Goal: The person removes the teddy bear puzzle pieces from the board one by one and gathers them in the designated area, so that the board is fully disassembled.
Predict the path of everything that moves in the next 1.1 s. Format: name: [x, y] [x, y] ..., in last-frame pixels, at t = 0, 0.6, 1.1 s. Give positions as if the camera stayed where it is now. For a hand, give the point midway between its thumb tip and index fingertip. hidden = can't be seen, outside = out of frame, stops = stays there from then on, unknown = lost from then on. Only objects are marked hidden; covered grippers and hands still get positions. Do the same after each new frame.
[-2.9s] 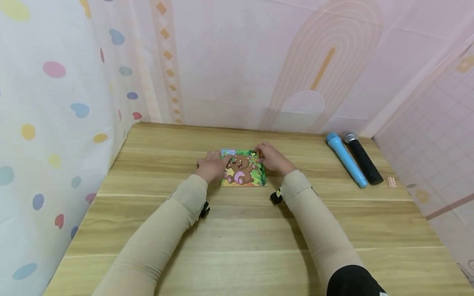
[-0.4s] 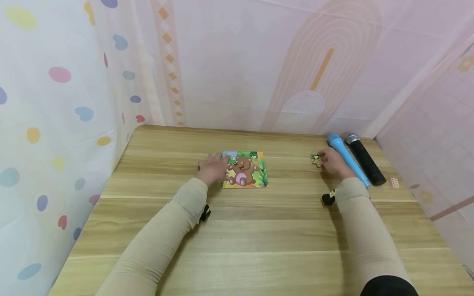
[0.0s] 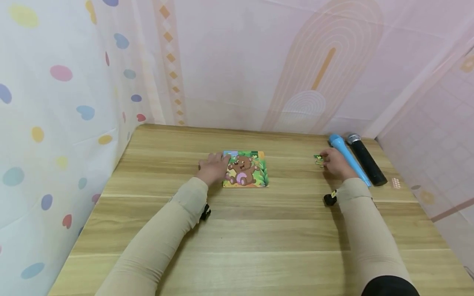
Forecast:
right hand: [310, 158] [303, 151] [264, 152]

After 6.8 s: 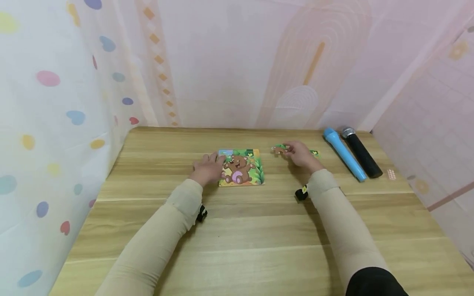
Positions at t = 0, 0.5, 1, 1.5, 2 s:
green and brown bear-head puzzle piece: [279, 150] [294, 151] [298, 152] [298, 152] hidden
right hand: [272, 148] [287, 150] [290, 152] [290, 153] [279, 147]

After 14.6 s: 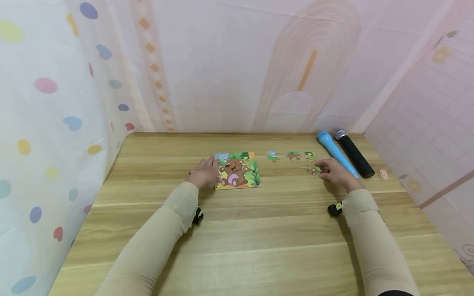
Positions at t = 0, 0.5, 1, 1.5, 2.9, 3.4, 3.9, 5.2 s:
right hand: [305, 169] [306, 170] [305, 168] [282, 158] [230, 170] [231, 170] [230, 170] [226, 168]

